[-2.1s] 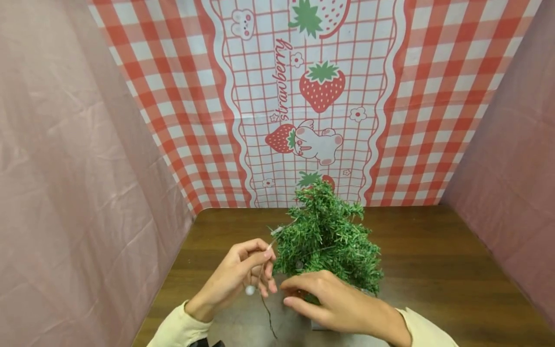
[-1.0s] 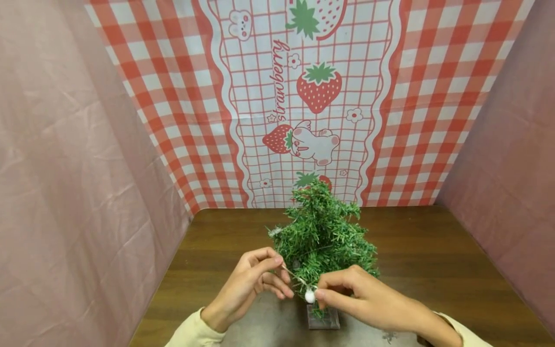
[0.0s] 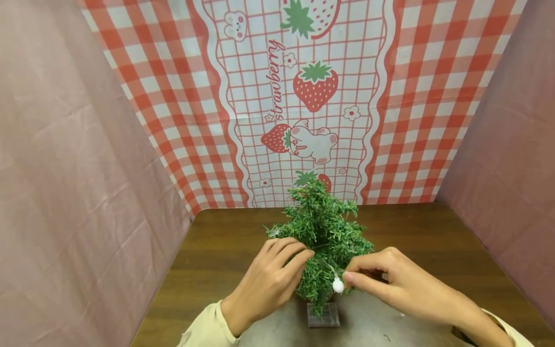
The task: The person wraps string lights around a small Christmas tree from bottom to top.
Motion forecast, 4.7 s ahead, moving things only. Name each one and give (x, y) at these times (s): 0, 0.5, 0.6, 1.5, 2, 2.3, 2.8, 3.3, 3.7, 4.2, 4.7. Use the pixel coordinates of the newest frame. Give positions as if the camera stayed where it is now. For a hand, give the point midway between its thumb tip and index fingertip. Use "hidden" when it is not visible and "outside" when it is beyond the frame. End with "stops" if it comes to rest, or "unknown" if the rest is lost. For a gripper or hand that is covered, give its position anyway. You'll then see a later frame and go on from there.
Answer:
string lights with white bulbs: (331, 273) (342, 262) (344, 262) (365, 245) (368, 231) (368, 227) (361, 214) (357, 210) (349, 198) (339, 196) (326, 180)
left hand: (315, 258) (309, 254) (308, 253) (315, 256) (310, 259) (301, 261) (278, 251) (266, 233) (263, 216) (262, 207) (283, 183)
right hand: (352, 281) (400, 270) (409, 266) (430, 211) (431, 192) (426, 186) (401, 174) (383, 162) (372, 153) (351, 154) (331, 154)

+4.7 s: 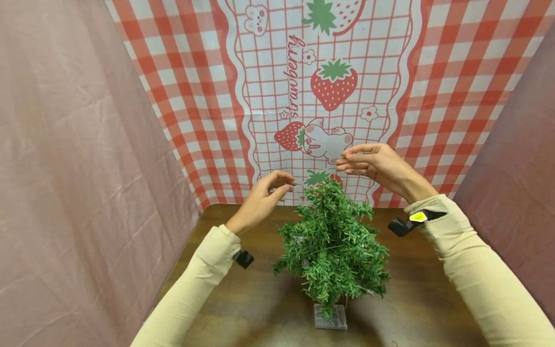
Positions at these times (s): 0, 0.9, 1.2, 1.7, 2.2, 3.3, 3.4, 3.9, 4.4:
string lights with white bulbs: (342, 181) (322, 168) (321, 171) (302, 179) (293, 182) (301, 208) (306, 211) (329, 215) (344, 208)
left hand: (297, 183) (322, 168) (321, 171) (296, 163) (291, 172) (308, 210) (312, 214) (319, 210) (332, 189)
right hand: (348, 155) (330, 151) (333, 149) (329, 152) (320, 154) (318, 216) (317, 219) (333, 216) (348, 209)

